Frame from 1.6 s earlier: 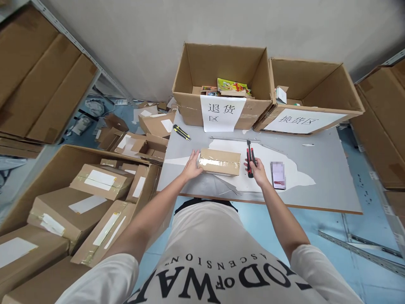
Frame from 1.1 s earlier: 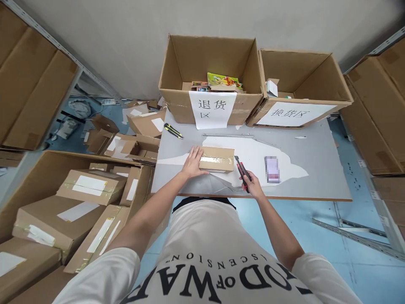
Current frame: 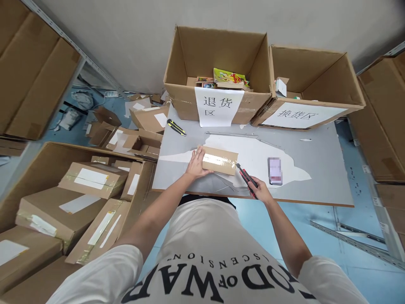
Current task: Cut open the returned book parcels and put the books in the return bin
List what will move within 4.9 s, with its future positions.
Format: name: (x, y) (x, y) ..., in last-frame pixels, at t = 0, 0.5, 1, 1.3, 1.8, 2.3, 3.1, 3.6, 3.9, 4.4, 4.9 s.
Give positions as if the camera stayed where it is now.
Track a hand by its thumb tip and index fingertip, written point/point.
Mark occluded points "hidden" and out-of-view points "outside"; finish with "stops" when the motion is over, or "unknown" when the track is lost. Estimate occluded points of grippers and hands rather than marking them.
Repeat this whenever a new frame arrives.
red and black utility knife: (248, 179) (245, 193) (251, 179) (245, 173) (244, 173) (239, 187) stops
left hand: (214, 173)/(205, 150) (213, 173)/(205, 150) (211, 170)/(205, 151) (210, 177)/(209, 161) (210, 183)/(210, 166) (211, 187)/(210, 166) (210, 189)/(210, 167) (204, 175)/(207, 161) (193, 170)/(199, 149) (195, 166)/(201, 149) (190, 165)/(199, 150)
right hand: (248, 182)/(245, 177) (245, 192)/(241, 186) (253, 184)/(253, 175) (243, 180)/(246, 171) (245, 173)/(251, 164) (220, 160)/(219, 151) (226, 141)/(232, 143) (230, 151)/(229, 142) (225, 172)/(227, 159) (231, 182)/(222, 175) (234, 183)/(222, 174)

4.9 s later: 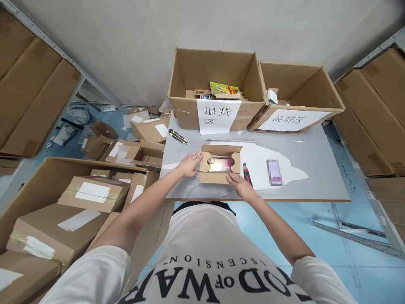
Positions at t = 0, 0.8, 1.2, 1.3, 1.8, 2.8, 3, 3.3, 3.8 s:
yellow and pink children's book: (221, 165) (221, 165) (221, 165) (221, 165) (221, 165) (217, 165) (216, 165) (219, 164) (227, 150)
translucent white wrapping sheet: hidden hidden hidden hidden hidden hidden (214, 162) (217, 163) (225, 146)
left hand: (195, 171)/(203, 156) (214, 172)/(208, 158) (209, 179)/(199, 153) (210, 180)/(199, 153) unknown
right hand: (239, 185)/(226, 178) (227, 171)/(236, 154) (232, 180)/(242, 155) (231, 180)/(242, 154) (236, 166)/(233, 158) unknown

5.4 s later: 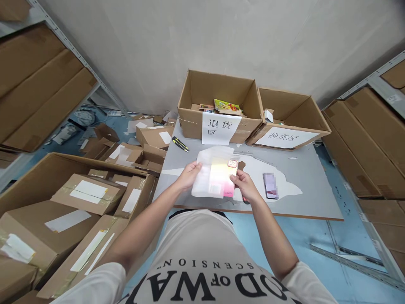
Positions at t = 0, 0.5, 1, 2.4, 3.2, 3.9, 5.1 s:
yellow and pink children's book: (223, 177) (235, 173) (233, 172) (226, 170) (221, 164) (224, 167) (221, 164)
translucent white wrapping sheet: (209, 172) (176, 167) (168, 173) stops
left hand: (204, 164)/(208, 166) (163, 166)/(163, 165) (207, 178)/(207, 165) (216, 172)/(217, 169) (217, 172)/(219, 172) (215, 171)/(214, 167) (220, 176)/(221, 173)
right hand: (231, 176)/(227, 174) (245, 174)/(240, 169) (242, 172)/(239, 168) (236, 177)/(232, 175) (226, 180)/(222, 172) (234, 178)/(230, 176) (220, 187)/(218, 177)

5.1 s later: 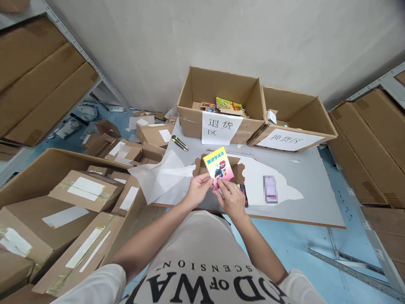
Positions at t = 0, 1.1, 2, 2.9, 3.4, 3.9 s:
small taped cardboard parcel: (234, 169) (234, 169) (234, 169) (211, 169) (167, 149) (127, 122)
yellow and pink children's book: (218, 167) (224, 155) hidden hidden hidden hidden
translucent white wrapping sheet: (162, 177) (162, 177) (162, 177) (170, 177) (153, 163) (135, 146)
left hand: (216, 180)/(218, 176) (209, 173)/(209, 168) (181, 175)/(179, 171) (185, 173)/(190, 172) (138, 154)/(152, 146) (90, 128)/(115, 126)
right hand: (216, 192)/(215, 180) (235, 167)/(232, 164) (253, 131)/(253, 130) unknown

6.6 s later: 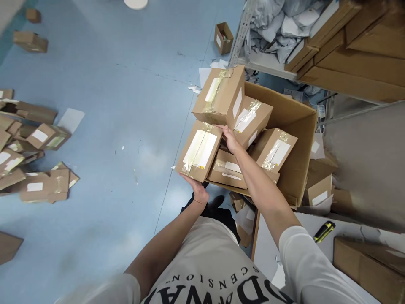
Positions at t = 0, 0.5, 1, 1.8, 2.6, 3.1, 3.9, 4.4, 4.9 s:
taped cardboard parcel with white labels: (199, 151) (250, 160) (303, 263) (276, 270) (272, 266) (274, 272) (268, 262) (266, 260) (273, 271)
left hand: (198, 188)/(180, 170) (235, 197)/(240, 158) (329, 301)/(334, 261) (315, 299)/(312, 273) (293, 288)/(300, 266) (307, 291)/(297, 278) (296, 273)/(289, 262) (278, 273)/(280, 266) (305, 293)/(294, 277)
right hand: (226, 126)/(212, 126) (332, 203)/(314, 169) outside outside outside outside outside outside outside

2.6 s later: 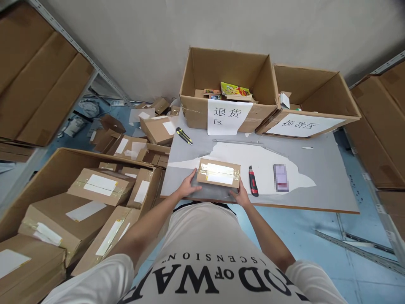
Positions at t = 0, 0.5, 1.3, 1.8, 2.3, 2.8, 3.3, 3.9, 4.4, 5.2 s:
left hand: (201, 186)/(197, 168) (202, 174)/(203, 173) (201, 173)/(202, 170) (204, 187)/(205, 179) (202, 176)/(202, 177) (206, 170)/(204, 176) (202, 182)/(202, 173) (204, 184)/(204, 175) (206, 171)/(206, 166) (200, 176)/(200, 171)
right hand: (230, 191)/(239, 175) (238, 181)/(236, 183) (243, 177)/(240, 176) (234, 189)/(236, 179) (238, 183)/(236, 178) (238, 175)/(237, 176) (241, 176)/(238, 176) (237, 187)/(236, 178) (241, 173)/(238, 179) unknown

